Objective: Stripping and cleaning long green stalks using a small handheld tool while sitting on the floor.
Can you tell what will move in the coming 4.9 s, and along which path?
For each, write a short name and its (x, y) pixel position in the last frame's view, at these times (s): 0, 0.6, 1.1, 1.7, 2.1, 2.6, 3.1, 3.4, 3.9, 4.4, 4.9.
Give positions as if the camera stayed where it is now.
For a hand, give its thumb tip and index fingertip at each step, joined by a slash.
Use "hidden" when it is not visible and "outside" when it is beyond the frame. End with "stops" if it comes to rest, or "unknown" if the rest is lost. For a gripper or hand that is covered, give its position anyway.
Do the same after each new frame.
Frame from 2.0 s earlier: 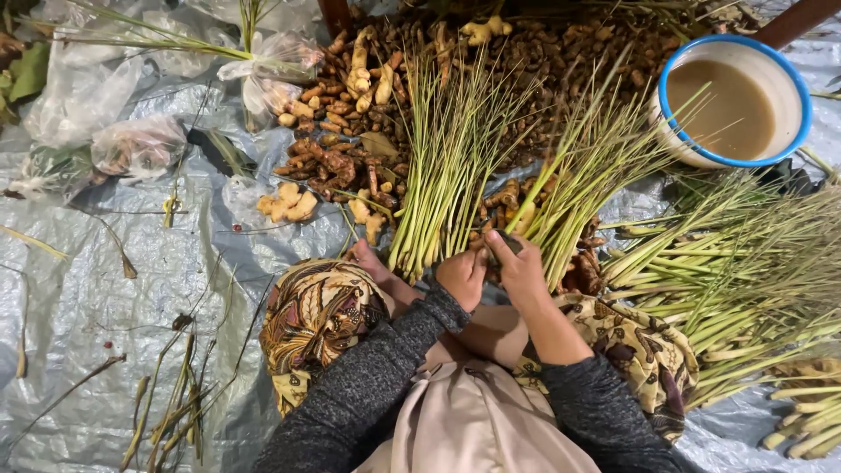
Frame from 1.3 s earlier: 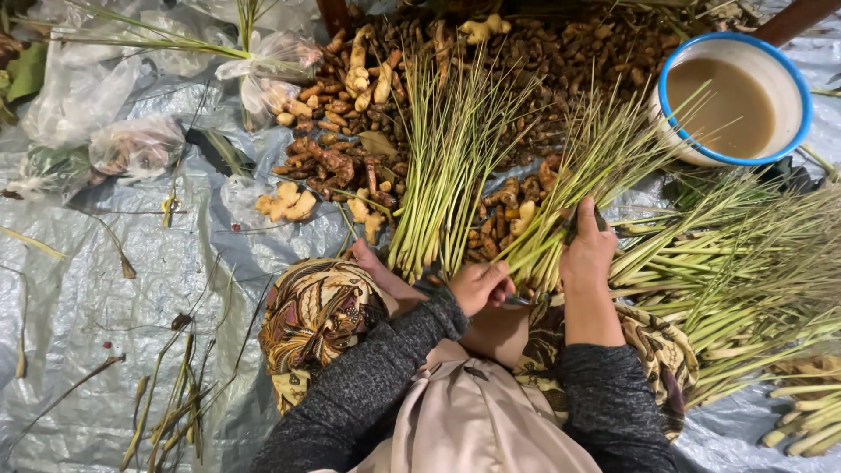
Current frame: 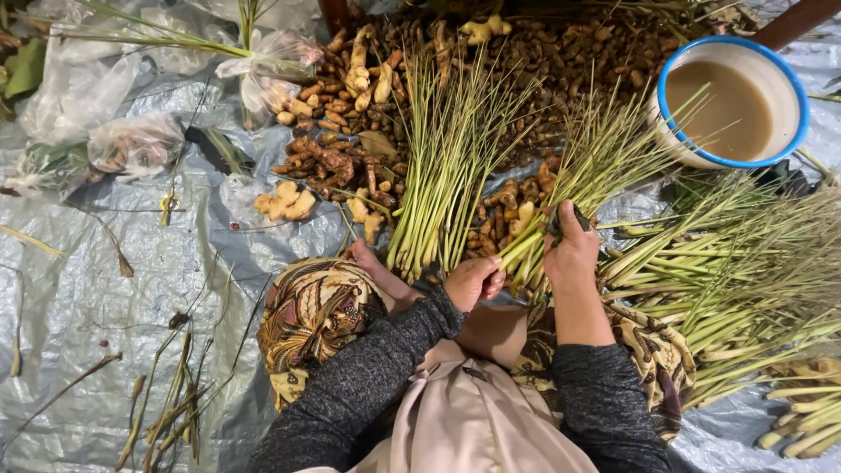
dark green scouring pad: (568, 221) (494, 242) (542, 228) (583, 221) (494, 240) (554, 224) (580, 218) (501, 240) (553, 222) (549, 221) (513, 237)
green lemongrass stalk: (591, 188) (527, 163) (576, 179) (599, 190) (527, 153) (588, 185) (599, 191) (539, 154) (581, 184) (578, 176) (548, 165)
left hand: (502, 254)/(496, 282) (487, 250)/(477, 265) (504, 257)/(499, 288) (511, 272)/(496, 266) (480, 258)/(481, 276) (506, 258)/(496, 292) (508, 269)/(498, 271) (504, 259)/(483, 271) (514, 273)/(509, 296) (516, 291)/(495, 295) (500, 258)/(486, 261)
right hand: (567, 203)/(561, 214) (488, 233)/(483, 253) (530, 214)/(519, 230) (590, 203)/(573, 213) (490, 238)/(486, 253) (554, 210)/(536, 225) (580, 205)/(571, 216) (478, 227)/(475, 239) (542, 214)/(538, 228) (544, 211)/(524, 224) (503, 229)/(510, 238)

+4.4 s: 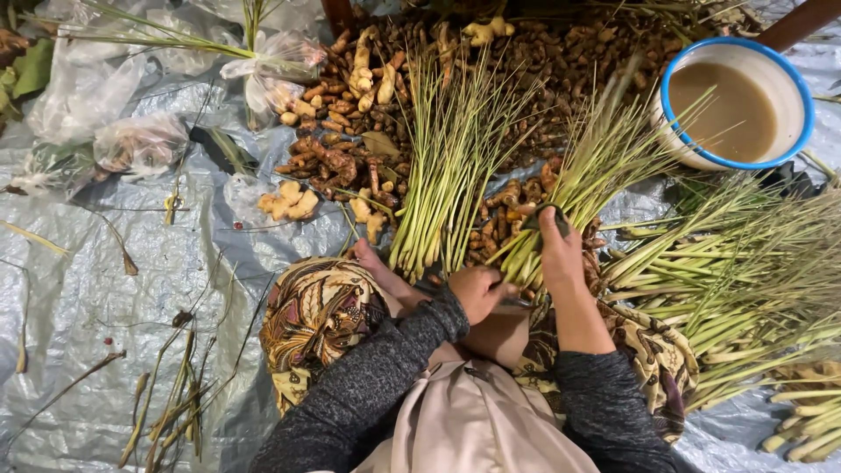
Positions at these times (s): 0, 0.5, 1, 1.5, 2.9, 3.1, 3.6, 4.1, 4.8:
dark green scouring pad: (549, 219) (513, 235) (579, 221) (492, 244) (511, 236) (500, 236) (581, 214) (583, 209) (610, 210)
green lemongrass stalk: (578, 173) (548, 163) (590, 197) (532, 147) (557, 164) (549, 160) (590, 187) hidden hidden
left hand: (516, 289)/(495, 294) (500, 257)/(486, 260) (520, 281)/(522, 291) (481, 262)/(478, 265) (493, 256)/(484, 262) (488, 252)/(484, 262) (520, 277)/(519, 295) (483, 281)/(475, 265) (461, 273)/(452, 276)
right hand: (543, 209)/(524, 223) (504, 227)/(510, 237) (572, 206)/(575, 221) (477, 243)/(480, 248) (490, 237)/(496, 252) (492, 235)/(496, 252) (569, 204)/(568, 219) (569, 209)/(574, 223) (618, 202)/(605, 217)

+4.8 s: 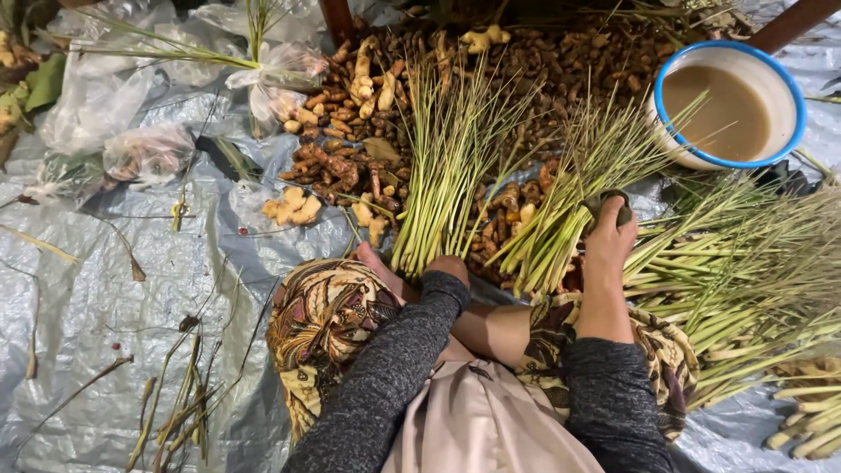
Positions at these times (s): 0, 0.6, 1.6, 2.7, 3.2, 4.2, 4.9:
dark green scouring pad: (608, 208) (490, 242) (572, 213) (618, 209) (520, 241) (609, 212) (508, 235)
green lemongrass stalk: (484, 197) (533, 133) (597, 179) (618, 204) (569, 159) (621, 199) (573, 158)
left hand: (463, 273)/(454, 276) (483, 256)/(482, 240) (501, 256)/(498, 256) (517, 264)/(510, 293) (499, 250)/(490, 274) (524, 283)/(514, 305) (491, 250)/(495, 271)
right hand: (616, 200)/(603, 215) (483, 238)/(482, 236) (579, 199)/(562, 201) (618, 197)/(611, 205) (505, 241)/(509, 242) (614, 204)/(613, 205) (504, 229)/(501, 245)

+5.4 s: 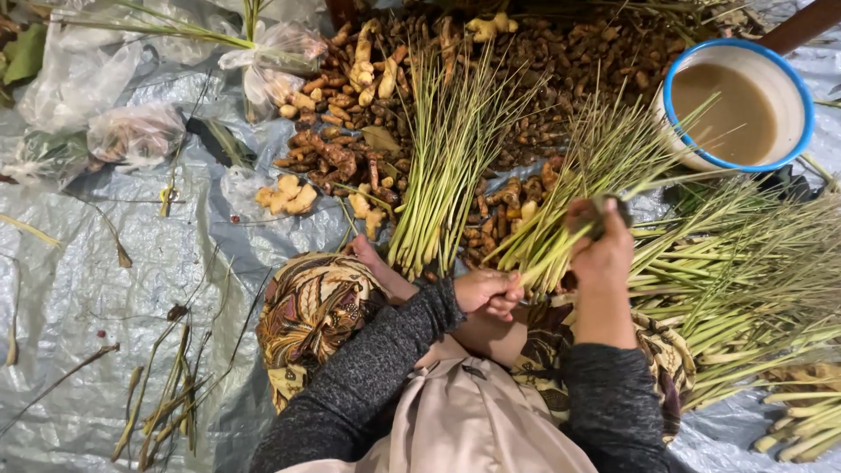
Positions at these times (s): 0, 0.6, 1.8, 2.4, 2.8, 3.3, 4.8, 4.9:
dark green scouring pad: (606, 214) (540, 229) (616, 212) (507, 235) (550, 222) (624, 212) (568, 213) (567, 212)
green lemongrass stalk: (618, 201) (593, 178) (629, 197) (588, 184) (601, 181) (636, 207) (599, 181) (593, 180)
left hand: (519, 271)/(510, 296) (510, 264)/(495, 277) (515, 292)/(512, 285) (485, 245)/(490, 239) (509, 257)/(511, 281) (525, 283)/(511, 303) (516, 271)/(514, 273) (508, 261)/(510, 267)
right hand: (616, 201)/(598, 204) (532, 212)/(529, 219) (617, 201)/(613, 205) (502, 239)/(501, 256) (549, 217)/(542, 226) (634, 204)/(625, 201) (574, 200)/(577, 208) (590, 208)/(577, 216)

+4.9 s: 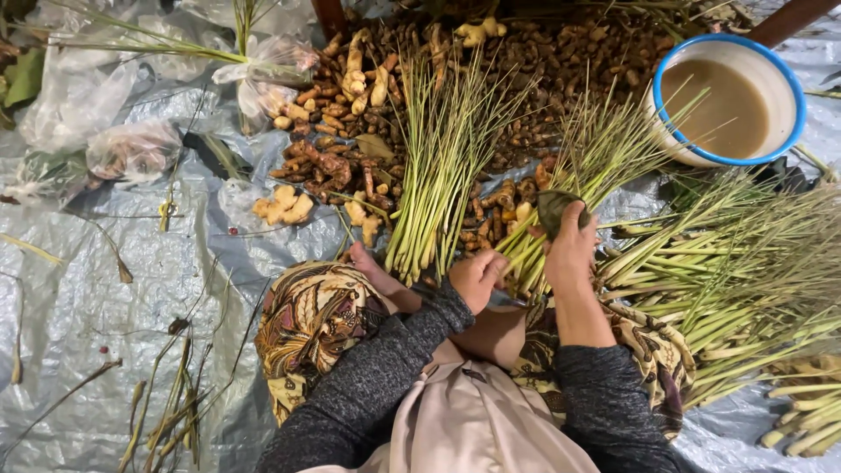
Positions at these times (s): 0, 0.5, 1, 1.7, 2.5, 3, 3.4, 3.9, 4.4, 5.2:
dark green scouring pad: (560, 210) (501, 235) (513, 226) (546, 223) (569, 213) (515, 234) (544, 223) (574, 207) (583, 210) (482, 240)
green lemongrass stalk: (585, 177) (550, 147) (572, 163) (589, 179) (594, 185) (569, 160) (580, 158) hidden hidden hidden
green lemongrass stalk: hidden hidden hidden hidden hidden hidden hidden hidden (462, 180) (508, 143)
left hand: (502, 260)/(505, 266) (496, 241)/(486, 255) (503, 248)/(491, 264) (503, 259)/(492, 268) (513, 279)/(515, 295) (501, 262)/(487, 277) (520, 281)/(515, 301) (496, 277)/(488, 276) (457, 256)/(449, 262) (484, 258)/(476, 243)
right hand: (582, 205)/(570, 214) (486, 235)/(505, 242) (510, 222)/(507, 240) (554, 212)/(548, 217) (573, 206)/(569, 214) (517, 229)/(518, 233) (546, 219)/(547, 224) (568, 208)/(575, 215) (582, 212)/(598, 204) (474, 241)/(480, 238)

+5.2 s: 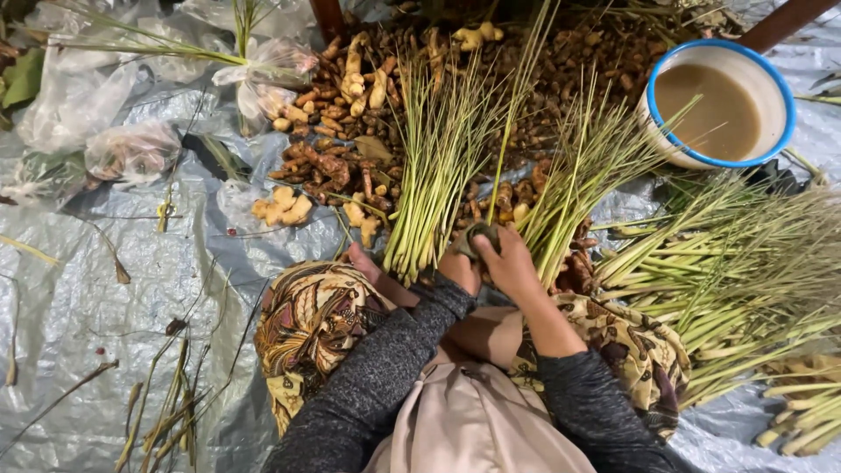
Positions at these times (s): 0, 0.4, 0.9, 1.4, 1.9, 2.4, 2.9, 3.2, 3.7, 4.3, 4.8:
dark green scouring pad: (480, 239) (537, 218) (502, 239) (491, 237) (563, 210) (481, 243) (565, 212) (573, 209) (482, 239) (573, 211) (553, 216)
green lemongrass stalk: (505, 145) (580, 188) (525, 143) (544, 147) (591, 175) (547, 157) (587, 183) (587, 186) (541, 150) (588, 189) (586, 167)
left hand: (481, 258)/(473, 244) (511, 273)/(507, 265) (486, 253)/(483, 245) (482, 258)/(478, 253) (499, 284)/(493, 267) (467, 259)/(460, 254) (497, 265)/(495, 289) (498, 278)/(485, 270) (478, 253)/(463, 270) (511, 279)/(509, 306) (510, 281)/(493, 272)
right hand: (471, 240)/(477, 238) (539, 217)/(538, 230) (503, 218)/(479, 212) (493, 232)/(492, 234) (572, 204)/(565, 211) (486, 237)/(488, 245) (569, 202)/(570, 210) (577, 197)/(577, 206) (478, 232)/(481, 238) (575, 197)/(576, 208) (550, 201)/(548, 208)

